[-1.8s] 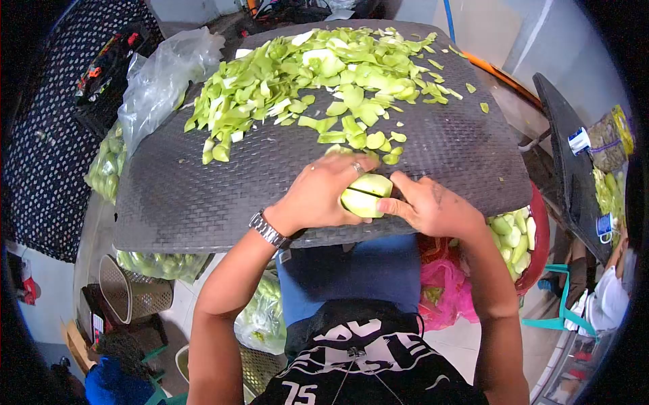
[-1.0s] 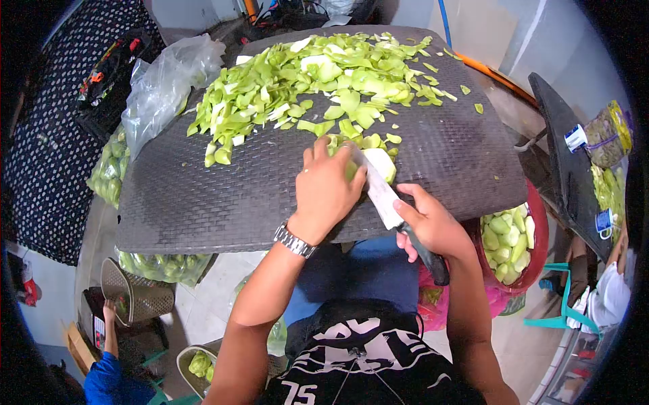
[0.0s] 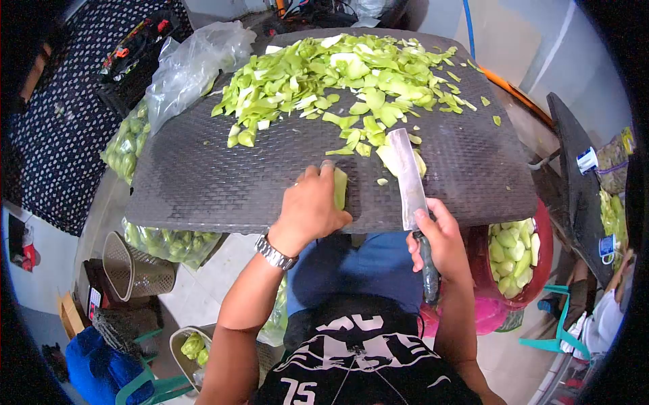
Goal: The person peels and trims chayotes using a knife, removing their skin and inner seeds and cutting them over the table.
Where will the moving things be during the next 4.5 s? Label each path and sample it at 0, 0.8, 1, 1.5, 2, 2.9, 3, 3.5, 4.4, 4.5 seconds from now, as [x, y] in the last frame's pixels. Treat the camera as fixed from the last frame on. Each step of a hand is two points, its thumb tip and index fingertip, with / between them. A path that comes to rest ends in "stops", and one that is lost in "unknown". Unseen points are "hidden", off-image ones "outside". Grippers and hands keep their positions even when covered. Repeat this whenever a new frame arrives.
large knife with black handle: [414, 205] [347, 225] [330, 231] [339, 185] [408, 113] [346, 230] [350, 234] [347, 240] [342, 238] [342, 237]
peeled chayote half: [335, 189] [328, 188] [336, 198] [334, 202] [312, 188] [307, 189] [309, 191] [310, 190] [315, 205] [313, 204]
left hand: [343, 216]/[330, 165] [321, 177]/[326, 163] [326, 184]/[334, 173] [329, 183]/[340, 173] [285, 163]/[315, 156] [278, 164]/[307, 158] [281, 164]/[308, 161] [279, 163]/[306, 163] [273, 188]/[309, 176] [274, 193]/[306, 174]
right hand: [418, 210]/[412, 210] [341, 257]/[373, 191] [337, 256]/[370, 188] [357, 205]/[357, 178] [400, 120]/[406, 116] [376, 261]/[360, 230] [380, 267]/[360, 235] [380, 275]/[357, 240] [375, 275]/[353, 237] [372, 276]/[353, 235]

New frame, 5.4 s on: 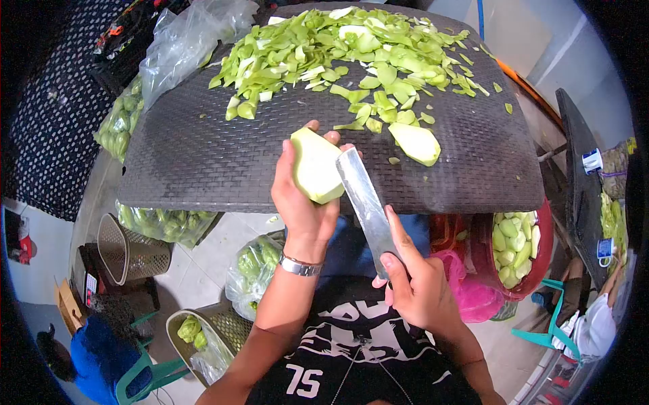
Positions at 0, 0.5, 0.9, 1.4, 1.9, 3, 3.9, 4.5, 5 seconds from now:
large knife with black handle: [379, 235] [375, 237] [371, 232] [384, 238] [385, 230] [398, 185] [488, 199] [488, 194] [465, 200]
peeled chayote half: [316, 166] [328, 169] [331, 167] [338, 168] [335, 170] [337, 143] hidden hidden hidden
peeled chayote half: [416, 144] [416, 144] [416, 144] [416, 144] [416, 144] [416, 144] [416, 144] [428, 137] [398, 125]
left hand: [283, 142]/[315, 125] [299, 143]/[333, 130] [302, 139]/[328, 123] [318, 139]/[346, 125] [319, 147]/[342, 129] [330, 134]/[337, 115] [488, 260]/[494, 256] [444, 146]/[409, 134] [398, 114]/[409, 102]
right hand: [389, 259]/[389, 210] [381, 255]/[379, 213] [377, 255]/[376, 211] [394, 258]/[385, 218] [398, 247]/[384, 212] [402, 186]/[388, 164] [486, 230]/[485, 198] [487, 206]/[482, 188] [456, 219]/[438, 208]

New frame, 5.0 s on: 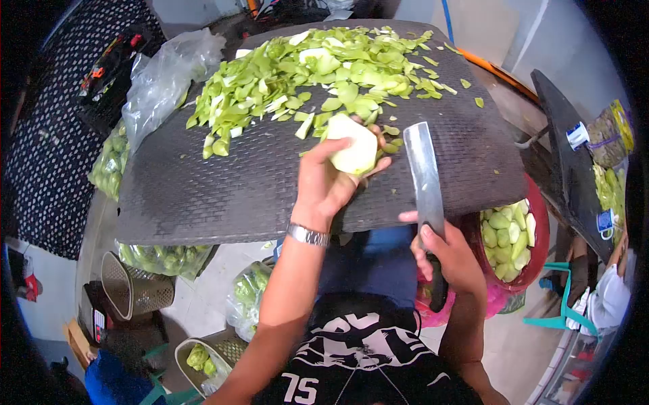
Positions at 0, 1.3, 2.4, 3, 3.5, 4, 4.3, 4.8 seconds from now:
large knife with black handle: [430, 208] [313, 231] [351, 169] [320, 241] [318, 243] [343, 247] [347, 238] [345, 239]
peeled chayote half: [352, 145] [313, 197] [273, 187] [267, 187] [268, 200] [274, 184] [278, 187] [281, 190]
left hand: [348, 136]/[362, 120] [287, 186]/[298, 176] [242, 167]/[270, 159] [229, 169]/[263, 161] [220, 199]/[261, 172] [235, 167]/[273, 153] [247, 165]/[278, 158] [249, 165]/[292, 162]
right hand: [421, 228]/[405, 220] [308, 259]/[349, 183] [354, 181]/[374, 164] [329, 263]/[333, 230] [327, 262]/[330, 228] [355, 261]/[345, 260] [356, 249]/[356, 251] [352, 251]/[354, 253]

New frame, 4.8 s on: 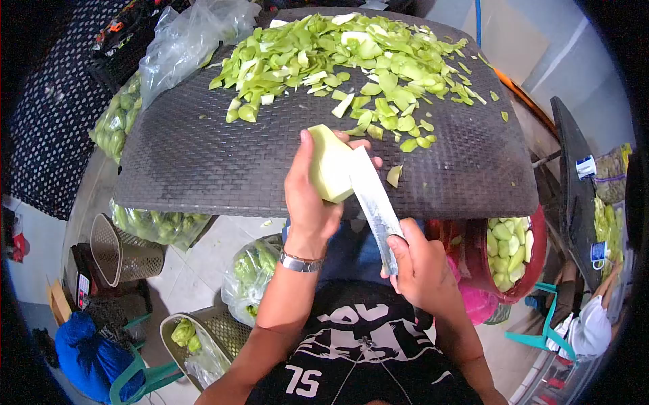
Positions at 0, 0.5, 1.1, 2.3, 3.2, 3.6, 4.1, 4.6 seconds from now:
large knife with black handle: [384, 225] [378, 233] [384, 233] [385, 146] [378, 146] [388, 121] [381, 220] [376, 220]
peeled chayote half: [331, 164] [333, 163] [335, 164] [349, 177] [347, 172] [340, 163] [327, 162] [334, 172]
left hand: [299, 131]/[345, 137] [299, 132]/[348, 135] [300, 134]/[344, 136] [331, 139]/[363, 156] [330, 138]/[359, 143] [315, 133]/[351, 141] [297, 133]/[335, 133] [309, 140]/[347, 148]
right hand: [392, 238]/[391, 241] [381, 246]/[381, 248] [390, 236]/[383, 245] [353, 190]/[381, 156] [350, 177]/[373, 155] [364, 136]/[382, 133] [382, 232]/[383, 233] [375, 235]/[383, 234]

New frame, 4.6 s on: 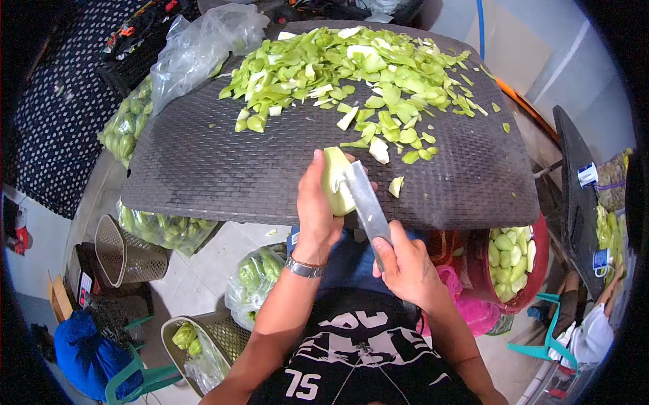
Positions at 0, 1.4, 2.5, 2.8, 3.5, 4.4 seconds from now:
large knife with black handle: [377, 229] [443, 186] [454, 170] stops
peeled chayote half: [338, 182] [324, 163] hidden hidden hidden hidden
left hand: [314, 151]/[350, 159] [320, 158]/[335, 156] [307, 260]/[306, 270] [270, 302]/[268, 300] [273, 297]/[269, 296] [276, 319]/[271, 313]
right hand: [376, 243]/[383, 242] [448, 161]/[437, 168] [451, 149]/[444, 154] [454, 149]/[447, 155] [457, 149]/[451, 155] [461, 149]/[454, 155]

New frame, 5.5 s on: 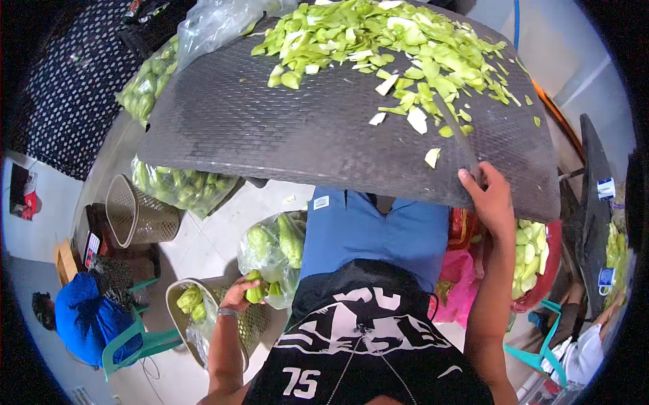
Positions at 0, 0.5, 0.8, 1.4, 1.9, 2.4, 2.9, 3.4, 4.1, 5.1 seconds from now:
large knife with black handle: [469, 160] [471, 159] [430, 187] [403, 184] [400, 175] [427, 83] [395, 134] [392, 78] [442, 32] [398, 69]
whole green chayote: [255, 288] [286, 228] [380, 184] [399, 168] [401, 161] [395, 140] [396, 124] [404, 124] [396, 43] [402, 61]
left hand: [256, 282]/[260, 275] [285, 246]/[294, 207] [412, 218]/[398, 166] [408, 192]/[394, 156] [410, 184]/[393, 144] [415, 153]/[392, 115] [413, 149]/[392, 107] [410, 127]/[398, 94] [382, 21]/[407, 38] [415, 81]/[403, 56]
right hand: [460, 172]/[472, 178] [458, 171]/[470, 175] [423, 218]/[450, 181] [409, 211]/[423, 154] [410, 197]/[426, 144] [438, 93]/[448, 93] [403, 155]/[420, 100] [412, 93]/[414, 94] [440, 35]/[432, 51] [398, 84]/[419, 39]

